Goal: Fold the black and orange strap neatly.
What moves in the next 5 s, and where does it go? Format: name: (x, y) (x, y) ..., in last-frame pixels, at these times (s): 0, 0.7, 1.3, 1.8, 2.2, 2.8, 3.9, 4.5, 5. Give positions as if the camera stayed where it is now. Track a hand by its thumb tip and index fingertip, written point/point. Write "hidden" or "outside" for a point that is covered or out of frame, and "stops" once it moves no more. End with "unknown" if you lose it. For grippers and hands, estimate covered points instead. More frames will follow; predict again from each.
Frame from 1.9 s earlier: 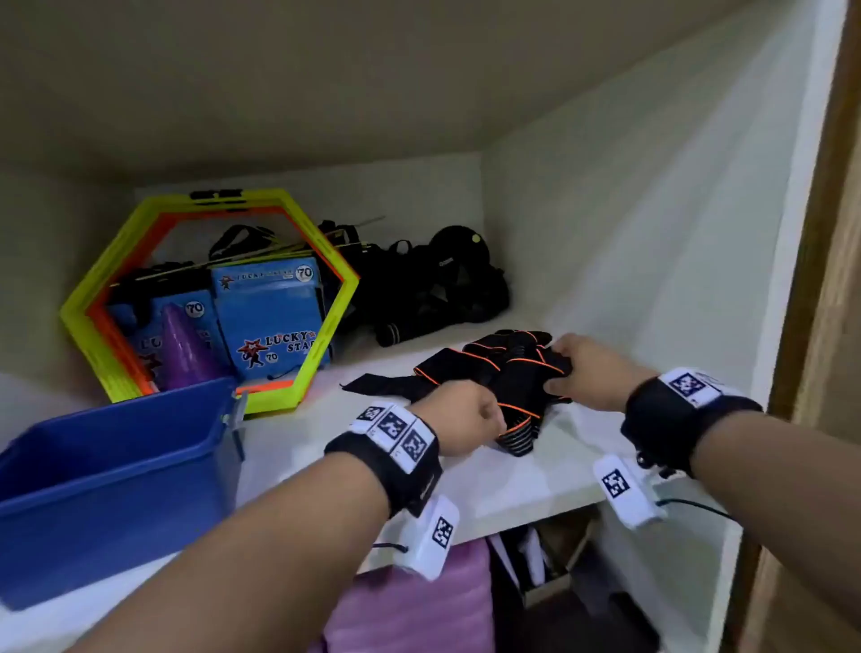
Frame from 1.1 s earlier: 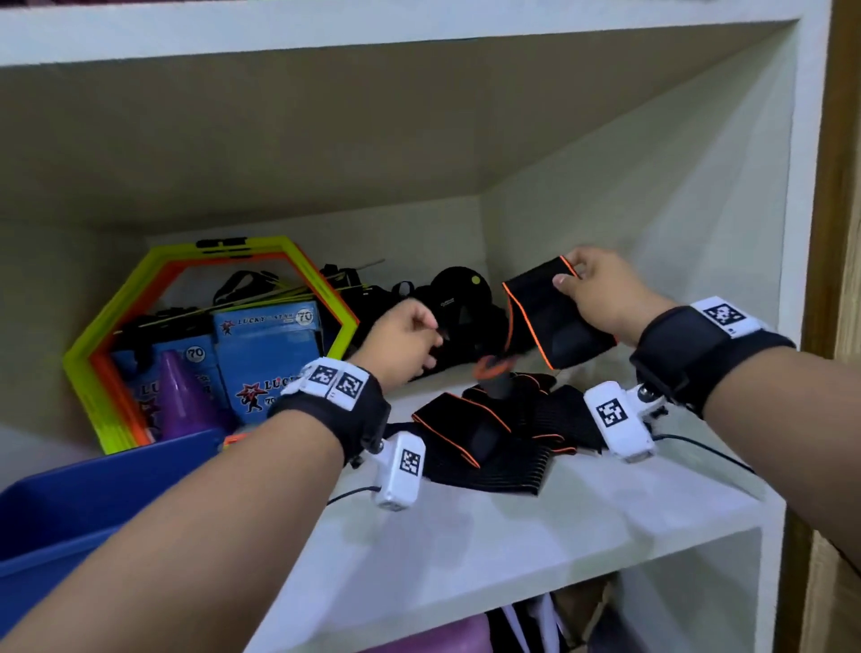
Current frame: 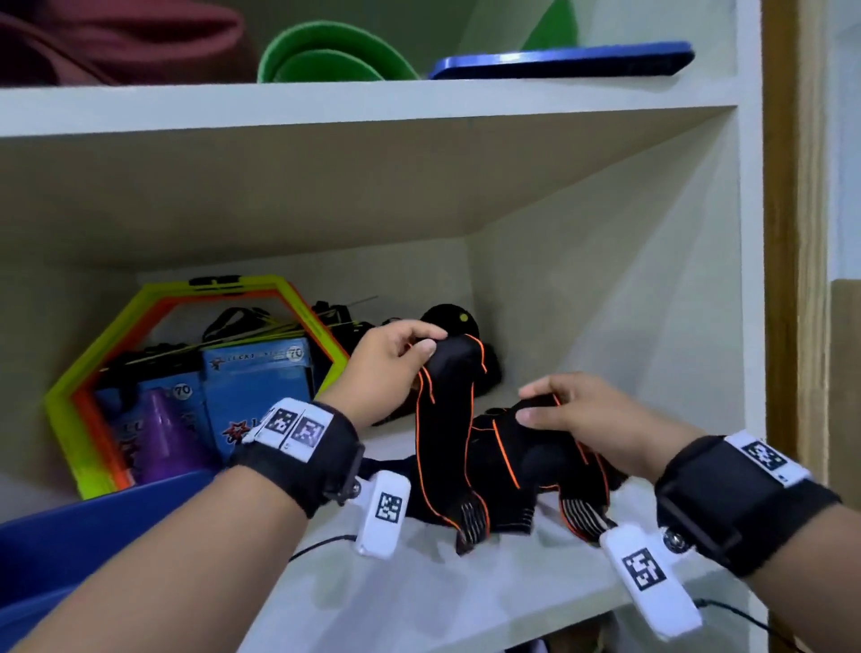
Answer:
black and orange strap: (447, 431) outside outside outside outside outside outside outside (273, 452)
left hand: (427, 344)/(445, 340) (368, 646)/(364, 554) outside outside outside outside outside (284, 594)/(310, 565) (264, 348)/(253, 319)
right hand: (519, 419)/(516, 402) (401, 548)/(425, 586) outside outside outside outside outside (343, 606)/(341, 542) (317, 358)/(319, 324)

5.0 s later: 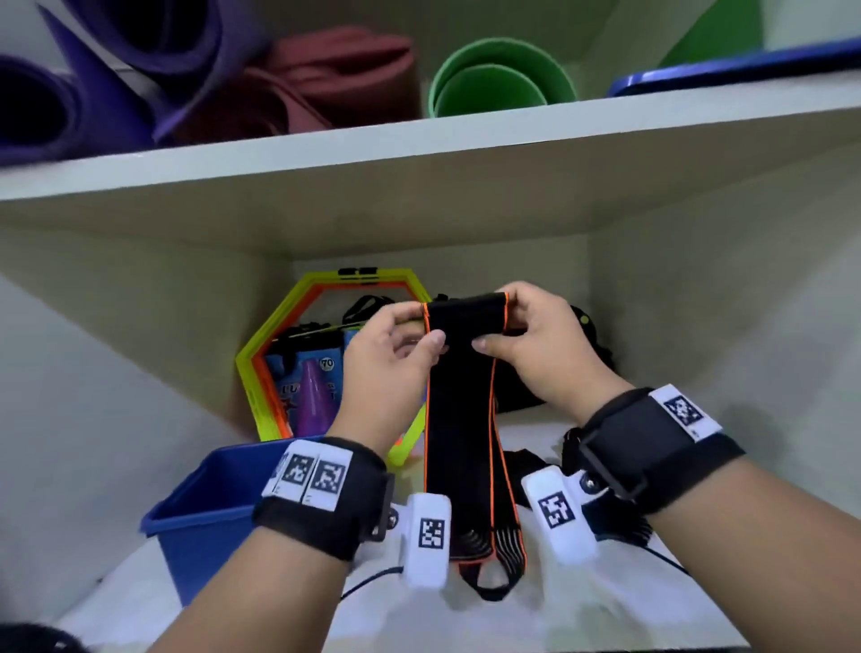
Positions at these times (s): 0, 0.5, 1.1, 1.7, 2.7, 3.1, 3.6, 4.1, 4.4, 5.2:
black and orange strap: (464, 424) (465, 487) (461, 496) (458, 491) (452, 516) (460, 529) (466, 538) (469, 534) (472, 532) (469, 526)
left hand: (437, 337)/(433, 313) (465, 455)/(462, 442) (448, 428)/(429, 387) (442, 403)/(437, 367) (443, 589)/(442, 568) (407, 532)/(431, 529) (441, 485)/(430, 477) (431, 474)/(439, 466) (439, 480)/(448, 476) (466, 596)/(467, 621)
right hand: (477, 350)/(485, 320) (489, 443)/(484, 427) (459, 388)/(463, 382) (452, 392)/(449, 362) (507, 595)/(498, 579) (506, 519)/(487, 494) (478, 479)/(475, 480) (478, 476)/(465, 476) (482, 492)/(476, 491) (519, 595)/(543, 608)

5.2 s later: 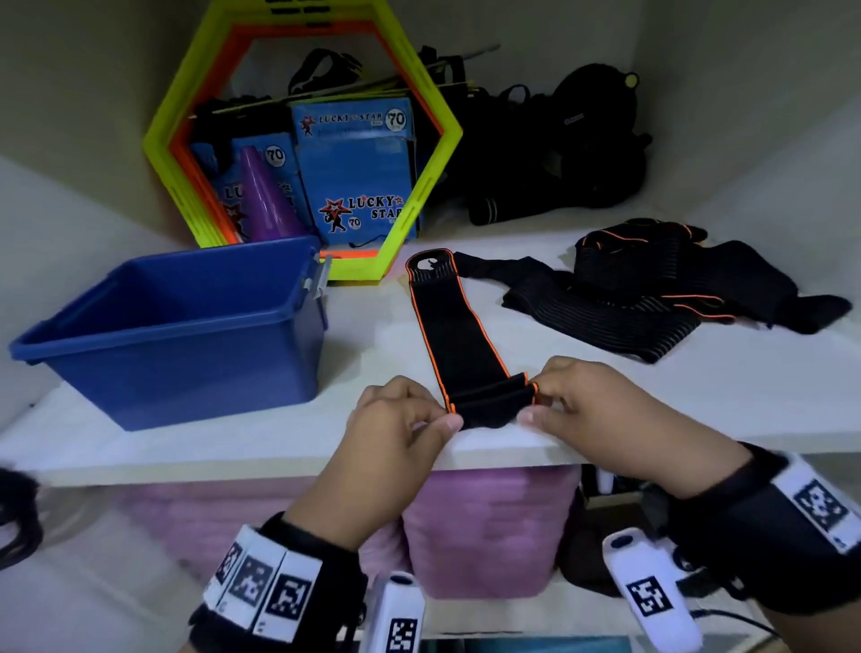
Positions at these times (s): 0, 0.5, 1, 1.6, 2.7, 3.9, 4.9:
black and orange strap: (460, 343) (484, 347) (484, 353) (484, 347) (488, 340) (490, 354) (474, 358)
left hand: (455, 417)/(455, 441) (451, 395)/(436, 432) (454, 404)/(458, 404) (468, 428)/(454, 405) (460, 383)/(467, 369) (467, 367)/(446, 413) (444, 388)/(441, 409)
right hand: (518, 414)/(545, 426) (516, 393)/(542, 435) (517, 408)/(517, 387) (511, 429)/(509, 392) (513, 381)/(505, 363) (512, 369)/(553, 397) (497, 384)/(532, 403)

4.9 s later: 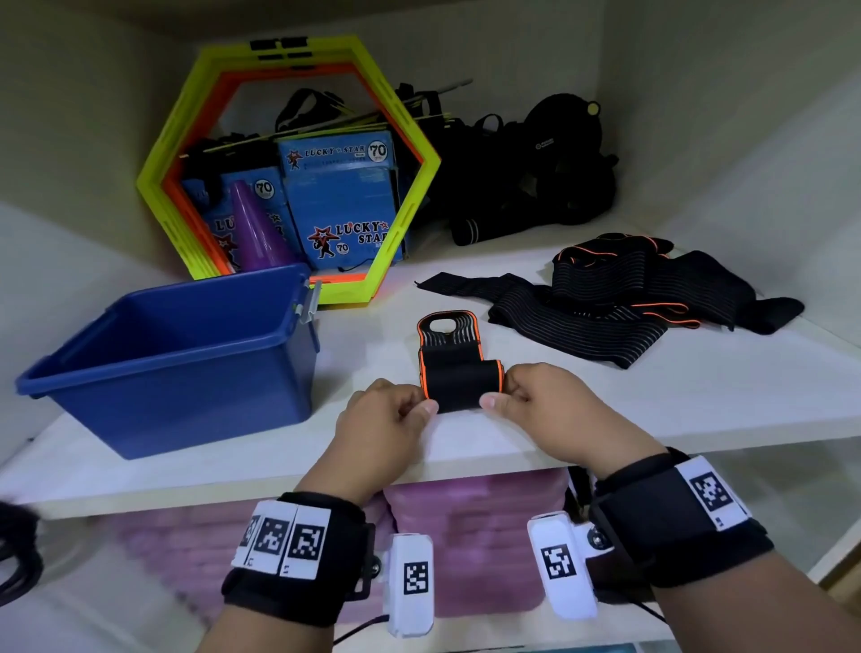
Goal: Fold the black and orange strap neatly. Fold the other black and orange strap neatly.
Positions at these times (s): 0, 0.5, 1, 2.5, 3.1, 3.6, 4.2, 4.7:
black and orange strap: (457, 372) (456, 382) (451, 368) (364, 388) stops
black and orange strap: (601, 268) (601, 268) (601, 268) (601, 268) (645, 252) (637, 256) (626, 194) (572, 149)
black and orange strap: (702, 291) (702, 291) (702, 291) (702, 291) (719, 268) (706, 267) (669, 290) (701, 255)
left hand: (431, 401)/(430, 422) (426, 376)/(404, 427) (464, 421)/(450, 347) (461, 335)/(462, 329) (645, 229)/(627, 231) (648, 258)/(623, 251) (634, 157)/(611, 171) (569, 80)/(561, 93)
right hand: (481, 395)/(515, 412) (484, 367)/(515, 412) (485, 402)/(450, 374) (591, 356)/(612, 365) (714, 320)/(686, 298) (682, 308)/(674, 298) (716, 241)/(696, 240) (760, 152)/(748, 143)

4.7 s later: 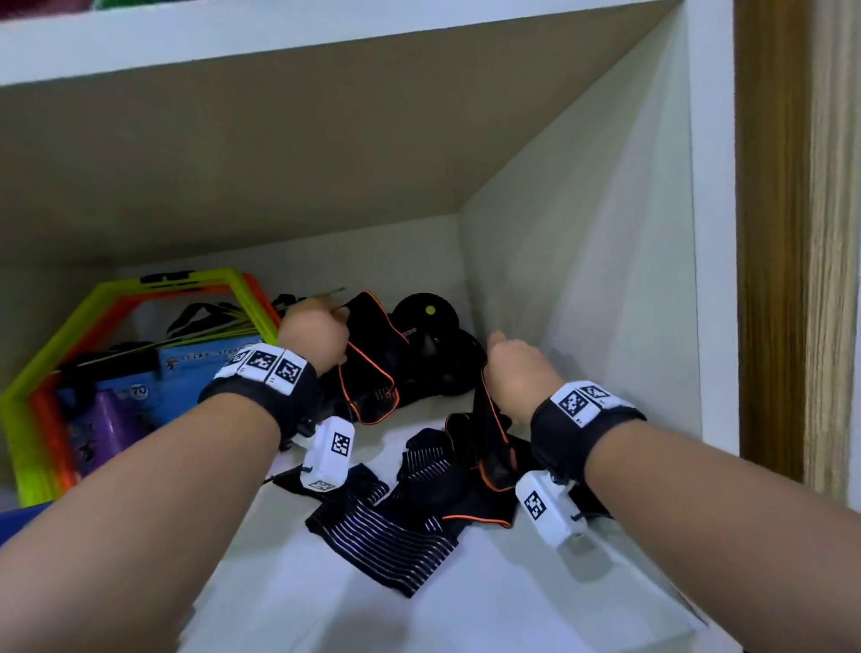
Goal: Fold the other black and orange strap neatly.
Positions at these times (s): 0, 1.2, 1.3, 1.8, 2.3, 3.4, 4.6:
black and orange strap: (370, 361) (284, 537) (295, 524) (315, 477) (314, 529) (288, 592) outside
black and orange strap: (490, 451) (471, 477) (471, 464) (485, 401) (512, 536) (525, 552) (478, 489)
left hand: (340, 318)/(342, 324) (295, 428)/(252, 467) (303, 428)/(255, 471) (313, 425)/(298, 403) (335, 481)/(328, 458) (331, 512)/(313, 537) outside
right hand: (500, 365)/(495, 356) (449, 452)/(462, 457) (450, 412)/(461, 422) (452, 286)/(460, 299) (470, 434)/(439, 438) (474, 604)/(450, 554) outside

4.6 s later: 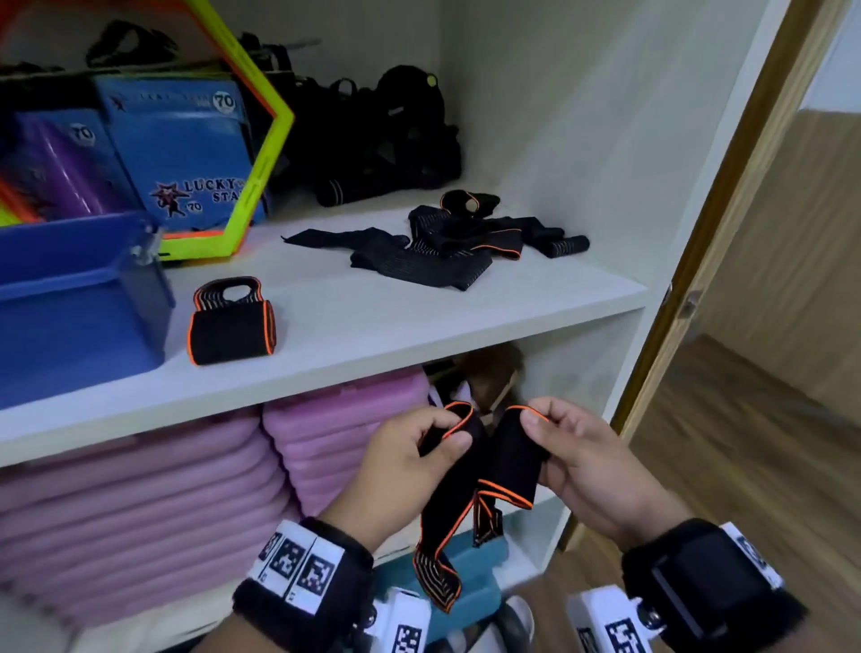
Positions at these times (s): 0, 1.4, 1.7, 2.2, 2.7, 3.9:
black and orange strap: (474, 485) (485, 499) (478, 510) (471, 462) (460, 465) (311, 26)
left hand: (468, 437)/(467, 433) (454, 465)/(468, 443) (452, 460)/(441, 423) (424, 414)/(418, 406) (413, 407)/(407, 387) outside
right hand: (521, 414)/(512, 430) (491, 455)/(464, 459) (479, 530)/(463, 465) (467, 436)/(471, 406) (461, 397)/(460, 365) outside

